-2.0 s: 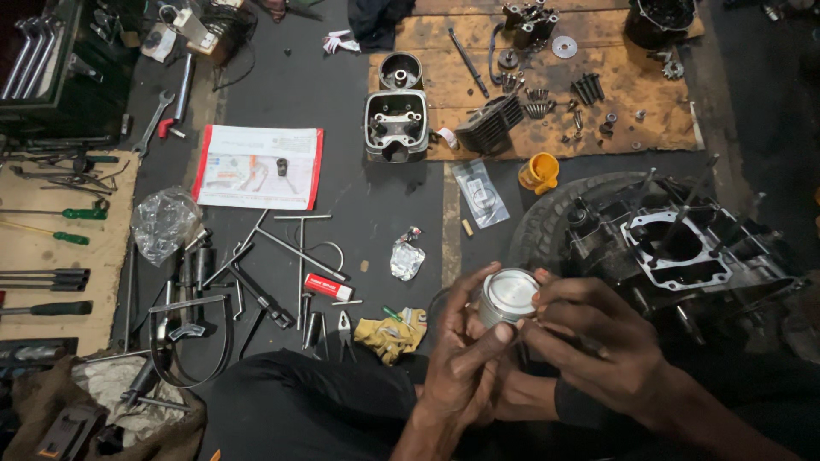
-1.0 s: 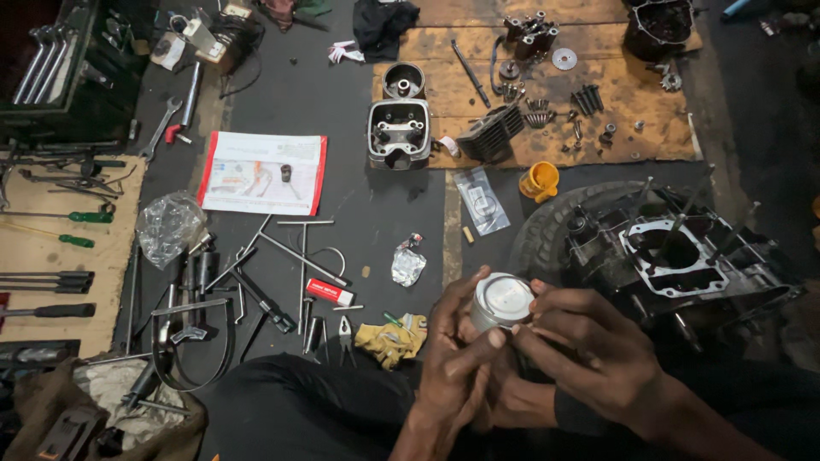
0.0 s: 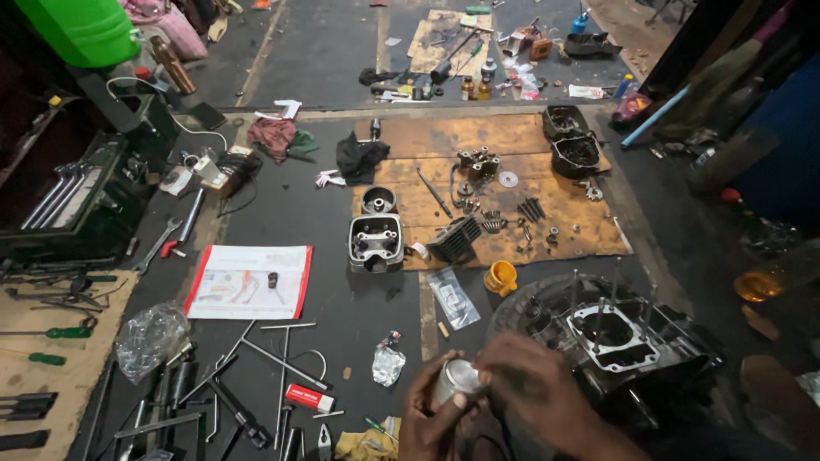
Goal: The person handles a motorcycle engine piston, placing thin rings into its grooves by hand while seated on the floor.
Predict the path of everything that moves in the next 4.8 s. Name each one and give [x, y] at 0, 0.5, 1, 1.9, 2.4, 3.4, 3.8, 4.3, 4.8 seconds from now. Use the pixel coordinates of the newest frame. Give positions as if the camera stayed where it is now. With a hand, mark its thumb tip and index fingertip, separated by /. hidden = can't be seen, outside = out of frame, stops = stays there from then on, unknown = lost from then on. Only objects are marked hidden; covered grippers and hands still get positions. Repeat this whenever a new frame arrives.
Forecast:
silver engine piston: [459, 383] [468, 380] [463, 380] [471, 392] [475, 400] [476, 394] [475, 395] [475, 400] [482, 400]
thin metal piston ring: [464, 375] [473, 376] [469, 374] [478, 388] [482, 397] [488, 391] [484, 394] [483, 398] [492, 398]
left hand: [461, 396]/[451, 355] [463, 398]/[454, 354] [458, 394]/[436, 363] [465, 406]/[443, 370] [469, 410]/[447, 374] [476, 415]/[453, 372] [473, 414]/[455, 371] [470, 416]/[454, 369] [486, 423]/[468, 369]
right hand: [486, 377]/[484, 367] [477, 366]/[475, 356] [473, 365]/[476, 351] [479, 374]/[481, 366] [482, 374]/[485, 371] [490, 374]/[490, 363] [489, 378]/[489, 370] [489, 383]/[489, 379] [490, 381]/[497, 378]

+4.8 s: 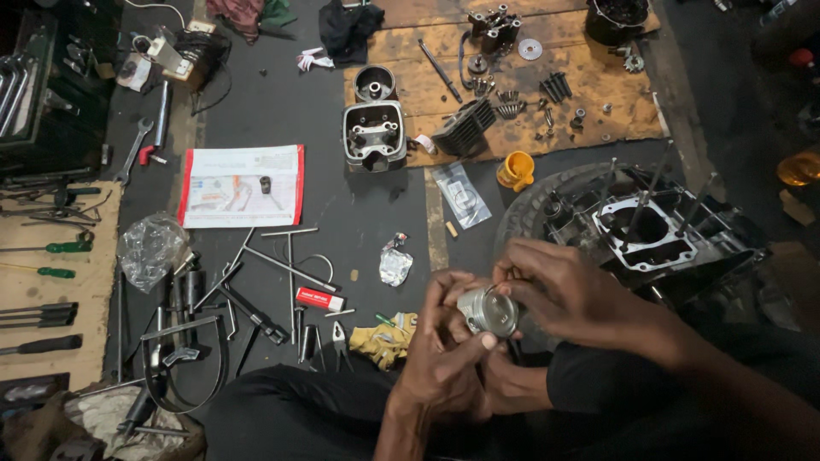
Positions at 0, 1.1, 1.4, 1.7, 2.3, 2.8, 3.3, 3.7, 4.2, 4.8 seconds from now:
silver engine piston: [488, 311] [480, 312] [474, 316] [470, 313] [471, 309] [463, 310] [469, 312] [462, 306] [463, 313] [458, 323]
thin metal piston ring: [500, 310] [486, 312] [479, 316] [477, 313] [479, 308] [470, 310] [479, 311] [471, 306] [471, 313] [463, 325]
left hand: [493, 336]/[473, 278] [477, 339]/[458, 272] [470, 346]/[445, 280] [465, 339]/[443, 271] [473, 336]/[444, 274] [459, 334]/[432, 282] [471, 337]/[443, 285] [456, 329]/[432, 275] [477, 348]/[454, 275] [455, 350]/[433, 292]
right hand: [499, 293]/[506, 288] [501, 300]/[504, 292] [495, 305]/[500, 297] [499, 307]/[498, 296] [499, 300]/[497, 292] [489, 305]/[492, 305] [496, 302]/[500, 292] [495, 303]/[495, 294] [494, 308]/[493, 293] [482, 311]/[478, 305]

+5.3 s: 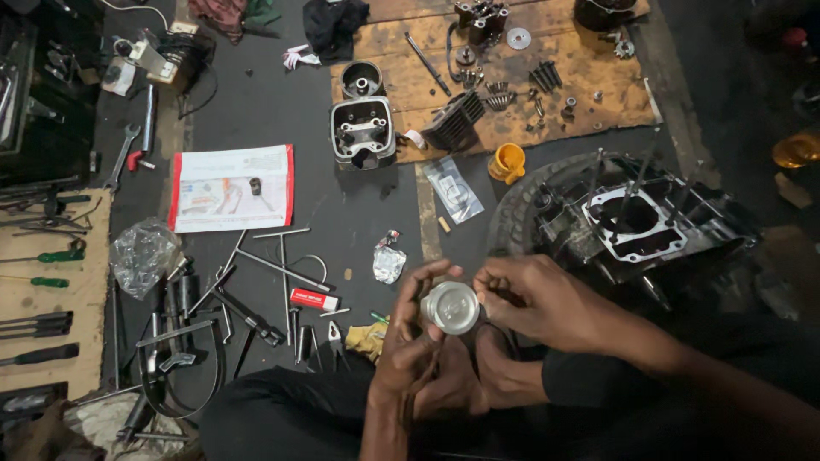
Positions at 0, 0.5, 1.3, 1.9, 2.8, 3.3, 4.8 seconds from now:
silver engine piston: [451, 307] [442, 314] [450, 315] [448, 322] [432, 298] [369, 251] [392, 313]
left hand: [444, 332]/[444, 264] [434, 338]/[418, 284] [453, 338]/[427, 308] [446, 335]/[426, 330] [439, 314]/[407, 289] [353, 261]/[362, 249] [360, 331]/[398, 288]
right hand: [484, 305]/[485, 293] [473, 308]/[471, 300] [471, 359]/[460, 276] [472, 355]/[454, 295] [457, 335]/[444, 256] [505, 132]/[514, 130] [506, 290]/[513, 285]

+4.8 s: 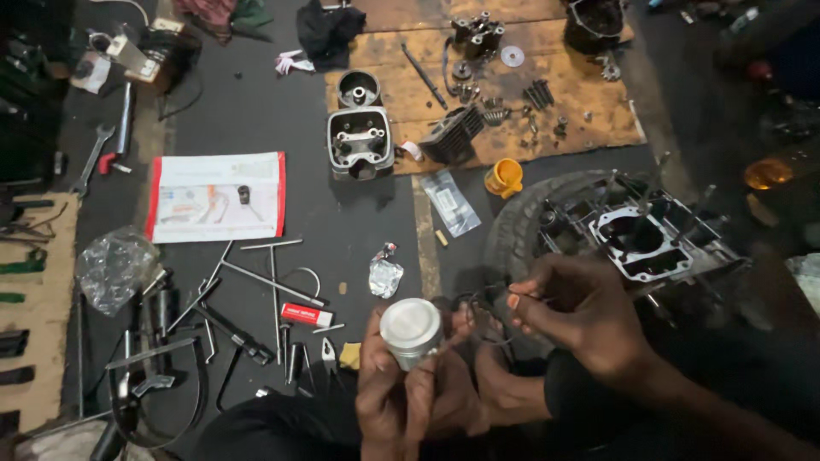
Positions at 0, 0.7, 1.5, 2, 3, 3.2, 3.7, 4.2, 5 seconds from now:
silver engine piston: [411, 332] [442, 311] [443, 304] [465, 309] [460, 322] [458, 304] [466, 295] [467, 291] [464, 284]
thin metal piston ring: [492, 312] [494, 304] [550, 239] [523, 261] [466, 309] [469, 294] [483, 287] [484, 283] [487, 279]
left hand: [384, 353]/[412, 306] [419, 325]/[429, 294] [400, 304]/[439, 287] [424, 304]/[452, 298] [414, 290]/[459, 293] [407, 287]/[457, 286] [470, 319]/[461, 274] [468, 314]/[448, 279] [456, 303]/[457, 285]
right hand: [519, 304]/[526, 300] [519, 300]/[517, 288] [564, 240]/[557, 233] [511, 301]/[509, 289] [493, 338]/[490, 333] [493, 330]/[494, 312] [503, 292]/[498, 289] [504, 292]/[498, 286] [505, 288]/[499, 279]

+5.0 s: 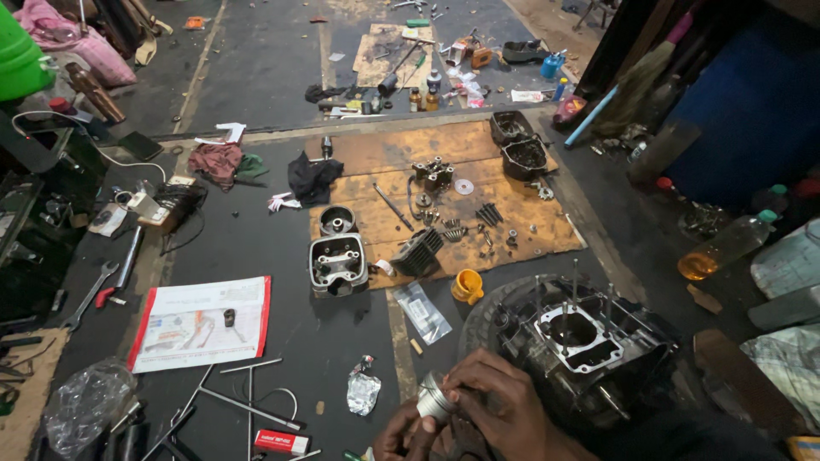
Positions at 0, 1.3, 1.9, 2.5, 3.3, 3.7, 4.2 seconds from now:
silver engine piston: [436, 398] [435, 404] [438, 409] [438, 410] [420, 421] [403, 413] [400, 404]
thin metal piston ring: [441, 387] hidden [453, 372] [458, 375] hidden hidden hidden
left hand: [429, 419]/[430, 400] [433, 406]/[451, 392] [417, 426]/[444, 412] [414, 424]/[445, 408] [414, 420]/[437, 410] [412, 416]/[435, 405] [407, 412]/[431, 399]
right hand: [458, 394]/[451, 385] [456, 394]/[458, 386] [480, 372]/[479, 364] [485, 372]/[482, 363] [460, 389]/[452, 376] [444, 422]/[440, 405] [449, 412]/[438, 394]

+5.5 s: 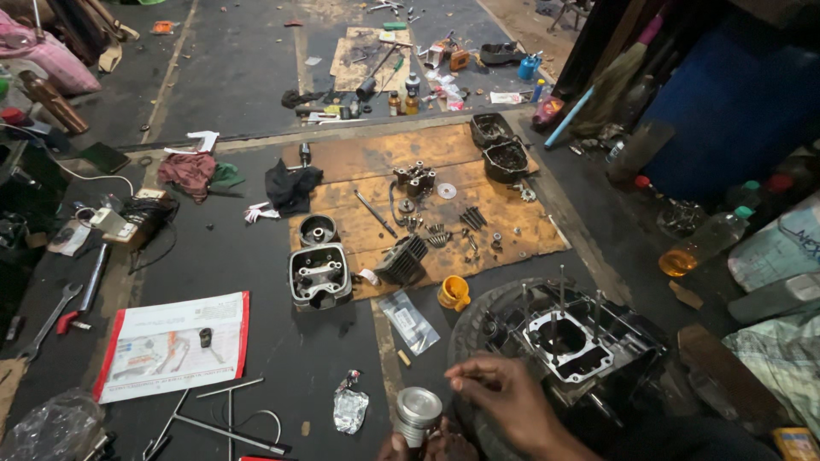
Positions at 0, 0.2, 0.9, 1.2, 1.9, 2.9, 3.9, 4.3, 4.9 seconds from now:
silver engine piston: [416, 415] [415, 415] [422, 409] [426, 413] [428, 409] [433, 411] [441, 440] [443, 437] [440, 432]
thin metal piston ring: hidden hidden [457, 363] [435, 393] [435, 394] [436, 396] [441, 393] stops
left hand: [401, 428]/[425, 409] [399, 429]/[424, 409] [401, 436]/[426, 417] [407, 430]/[428, 410] [414, 428]/[433, 416] [433, 441]/[426, 427] outside/[422, 414] outside/[426, 429] outside/[421, 417]
right hand: [456, 386]/[449, 382] [456, 386]/[448, 379] [469, 372]/[462, 362] [458, 397]/[448, 386] [463, 410]/[453, 396] [463, 414]/[458, 403] [471, 409]/[463, 399] stops

